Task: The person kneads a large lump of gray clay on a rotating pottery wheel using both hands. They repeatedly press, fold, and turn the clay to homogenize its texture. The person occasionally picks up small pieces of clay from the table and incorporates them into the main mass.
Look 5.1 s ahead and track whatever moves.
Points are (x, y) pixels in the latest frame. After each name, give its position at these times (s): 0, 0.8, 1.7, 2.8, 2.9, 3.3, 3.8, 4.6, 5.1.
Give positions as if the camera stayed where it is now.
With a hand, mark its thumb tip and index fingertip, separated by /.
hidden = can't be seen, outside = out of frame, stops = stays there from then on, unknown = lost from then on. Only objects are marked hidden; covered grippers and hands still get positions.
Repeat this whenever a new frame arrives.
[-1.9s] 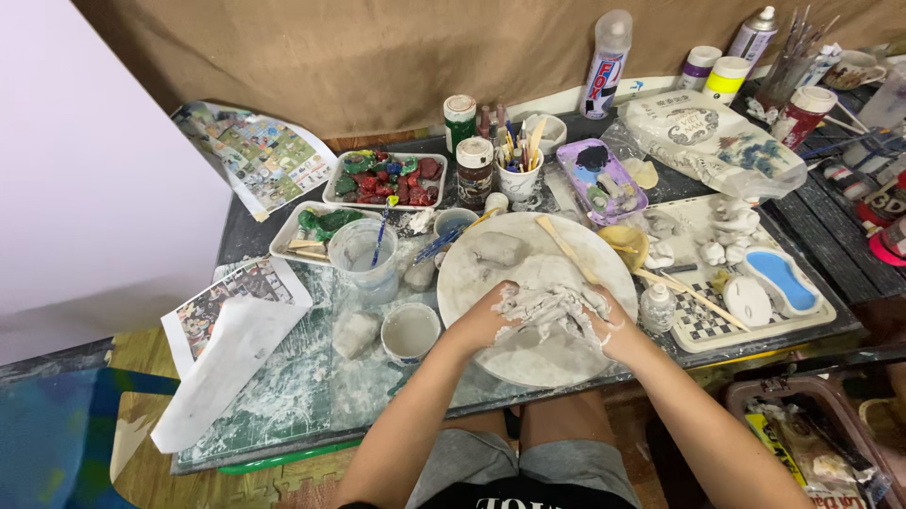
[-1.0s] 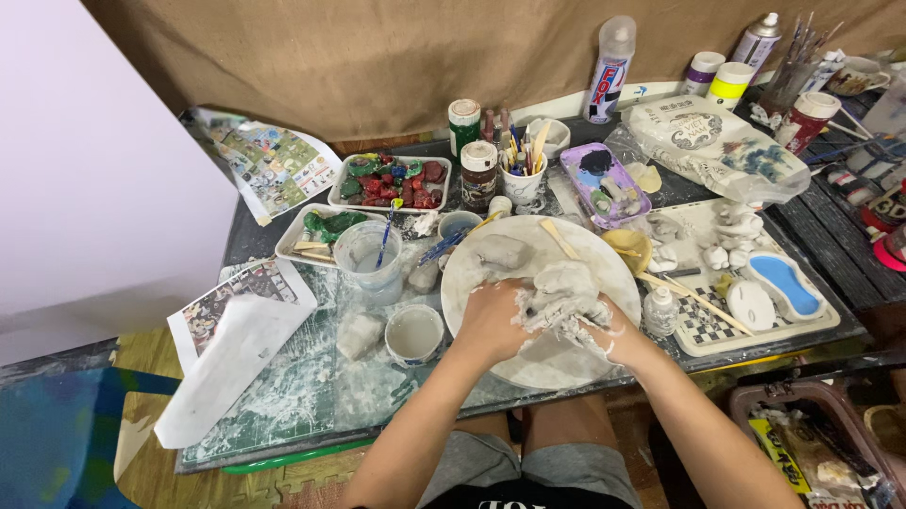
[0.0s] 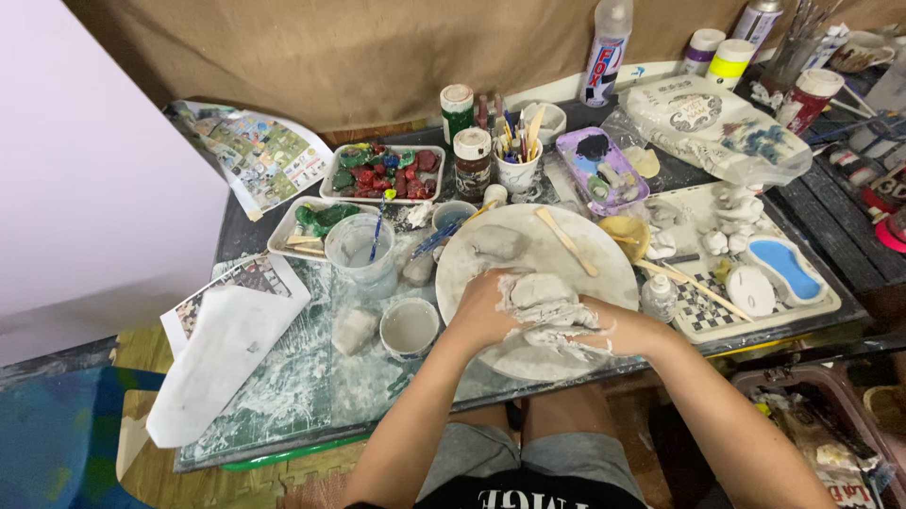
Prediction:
large lump of gray clay: (544, 298) (551, 323) (553, 305) (546, 304) (542, 303) (541, 313) (553, 332) (559, 322) (552, 312)
left hand: (542, 313)/(535, 278) (542, 339)/(543, 307) (532, 316)/(526, 272) (537, 321)/(523, 286) (536, 327)/(530, 287) (533, 322)/(533, 292) (537, 337)/(539, 316) (534, 320)/(527, 296) (523, 307)/(528, 294)
right hand: (565, 341)/(549, 319) (571, 321)/(555, 298) (572, 288)/(571, 280) (557, 331)/(549, 320) (557, 331)/(552, 312) (550, 342)/(558, 316) (562, 327)/(547, 289) (572, 292)/(560, 274) (586, 319)/(575, 296)

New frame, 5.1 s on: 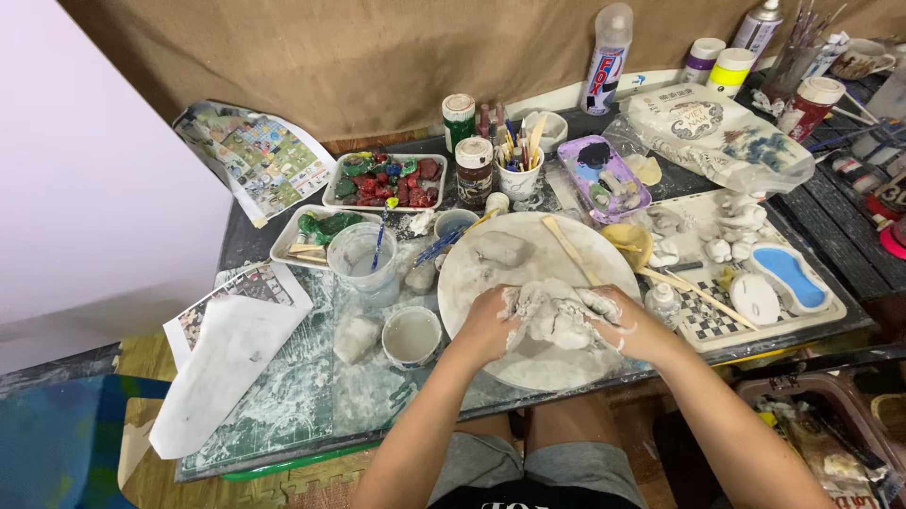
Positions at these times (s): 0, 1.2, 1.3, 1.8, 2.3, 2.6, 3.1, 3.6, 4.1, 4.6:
large lump of gray clay: (555, 315) (544, 304) (545, 306) (556, 292) (551, 302) (554, 299) (554, 304) (561, 305) (552, 307) (550, 309)
left hand: (526, 311)/(530, 297) (536, 285)/(526, 275) (511, 292)/(517, 261) (520, 324)/(517, 292) (510, 308)/(513, 281) (519, 308)/(498, 269) (516, 322)/(503, 298) (511, 318)/(505, 298) (508, 311)/(503, 284) (503, 318)/(500, 288)
right hand: (589, 322)/(578, 299) (568, 316)/(562, 285) (570, 307)/(572, 271) (581, 311)/(590, 275) (574, 314)/(581, 291) (578, 300)/(570, 286) (552, 336)/(553, 298) (554, 330)/(556, 291) (561, 322)/(562, 294) (569, 322)/(567, 303)

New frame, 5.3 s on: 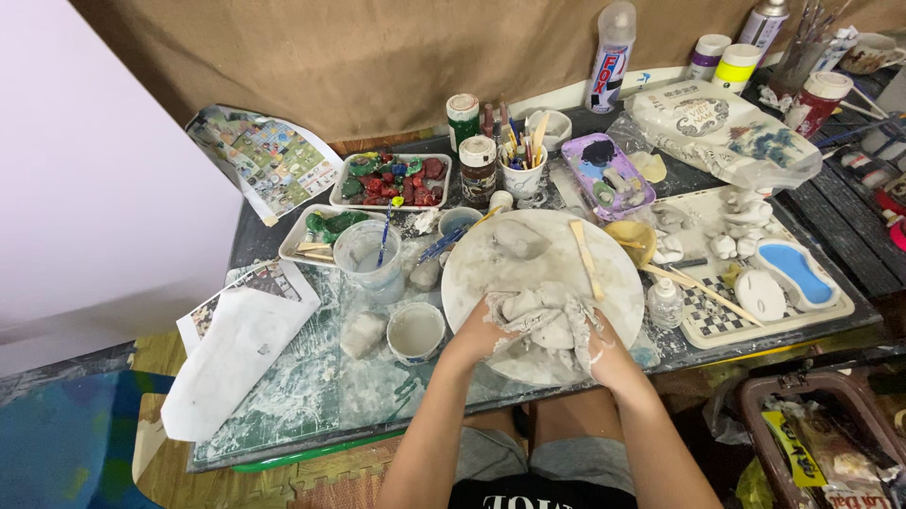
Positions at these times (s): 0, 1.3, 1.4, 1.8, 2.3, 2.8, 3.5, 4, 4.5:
large lump of gray clay: (545, 318) (552, 310) (549, 308) (548, 322) (533, 336) (535, 341) (541, 346) (542, 326) (532, 325)
left hand: (528, 331)/(519, 295) (536, 333)/(521, 291) (537, 329)/(521, 288) (501, 322)/(480, 271) (510, 335)/(505, 297) (505, 342)/(497, 296) (506, 340)/(505, 302) (511, 354)/(511, 303) (512, 346)/(500, 306)
right hand: (570, 315)/(561, 303) (574, 307)/(561, 292) (574, 304)/(560, 292) (575, 295)/(570, 279) (552, 377)/(549, 332) (551, 361)/(547, 304) (553, 407)/(548, 358) (576, 326)/(562, 289) (548, 365)/(543, 317)

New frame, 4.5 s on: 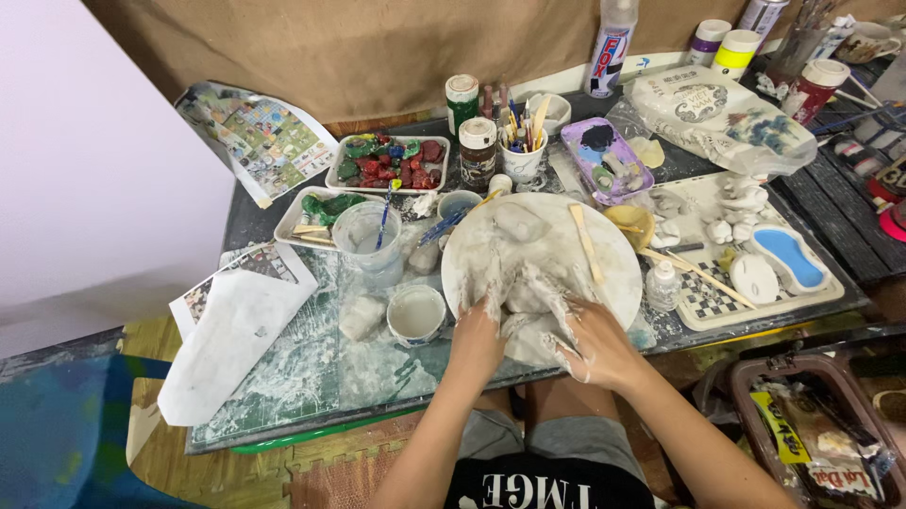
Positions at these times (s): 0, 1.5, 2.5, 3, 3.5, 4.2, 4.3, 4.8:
large lump of gray clay: (531, 305) (545, 307) (553, 315) (555, 317) (554, 316) (557, 309) stops
left hand: (510, 327)/(499, 288) (530, 341)/(523, 296) (559, 354)/(534, 282) (561, 355)/(544, 305) (561, 354)/(539, 305) (559, 358)/(535, 307) (558, 346)/(535, 299) (548, 352)/(528, 295)
right hand: (548, 344)/(543, 297) (573, 333)/(568, 281) (578, 354)/(575, 315) (570, 349)/(570, 318) (565, 338)/(580, 319) (588, 328)/(603, 291) (589, 336)/(602, 297) (573, 341)/(584, 296)

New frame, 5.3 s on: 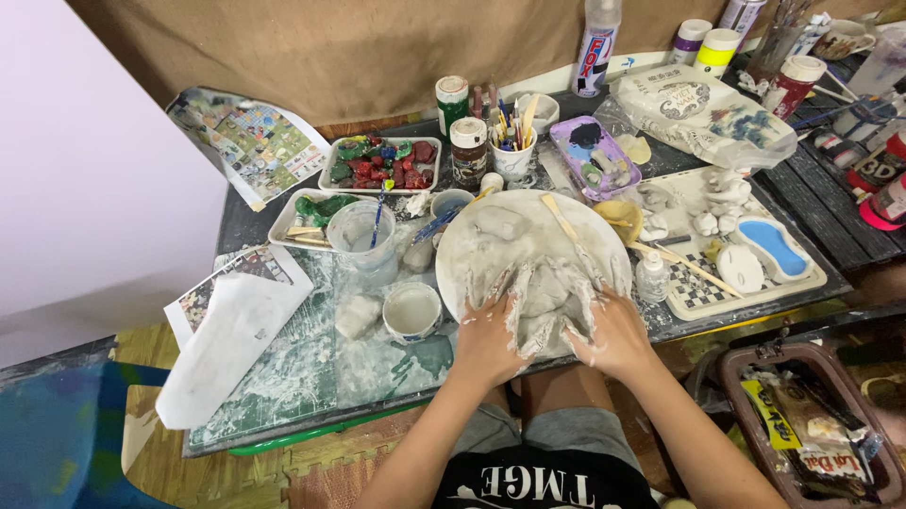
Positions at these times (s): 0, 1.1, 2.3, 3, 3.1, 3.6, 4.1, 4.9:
large lump of gray clay: (545, 298) (528, 291) (524, 298) (520, 294) (526, 294) (521, 295) (516, 305) (517, 306)
left hand: (538, 347)/(514, 291) (486, 308)/(477, 269) (487, 317)/(494, 299) (490, 318)/(494, 280) (484, 319)/(496, 284) (487, 313)/(486, 283) (490, 317)/(489, 285) (490, 320)/(486, 290)
right hand: (566, 332)/(568, 282) (579, 304)/(573, 266) (549, 345)/(545, 303) (541, 337)/(529, 285) (537, 342)/(526, 301) (537, 322)/(553, 323) (543, 342)/(534, 308) (545, 342)/(541, 308)

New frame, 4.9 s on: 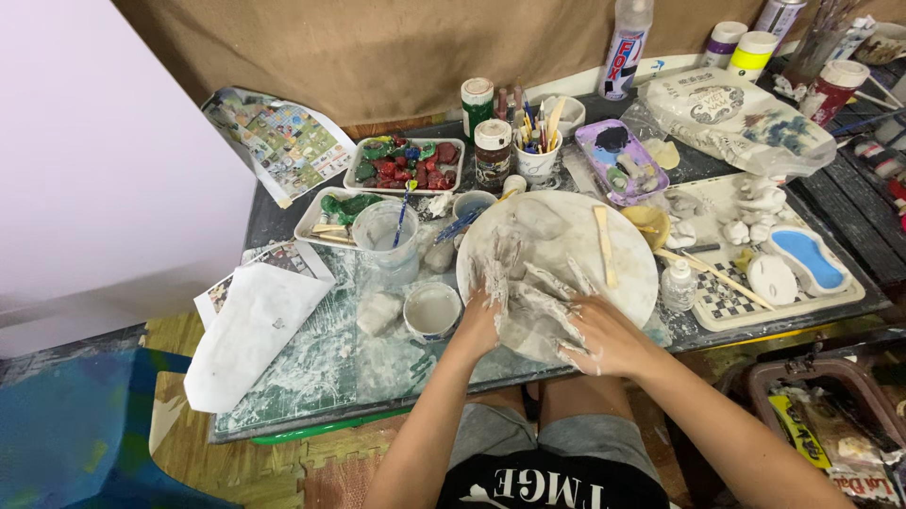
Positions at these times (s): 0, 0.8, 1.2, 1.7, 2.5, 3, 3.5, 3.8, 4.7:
large lump of gray clay: (535, 308) (543, 291) (539, 286) (538, 297) (553, 299) (543, 306) (550, 298) (545, 293) (577, 280)
left hand: (508, 322)/(504, 291) (506, 325)/(505, 290) (511, 320)/(511, 286) (507, 312)/(505, 286) (511, 313)/(516, 287) (510, 312)/(515, 276) (513, 310)/(500, 278) (525, 327)/(511, 275) (573, 311)/(560, 279)
right hand: (563, 346)/(561, 312) (565, 314)/(557, 260) (560, 316)/(554, 290) (544, 339)/(540, 309) (585, 351)/(581, 313) (548, 349)/(545, 314) (575, 336)/(576, 297) (695, 288)/(620, 254) (640, 295)/(626, 249)

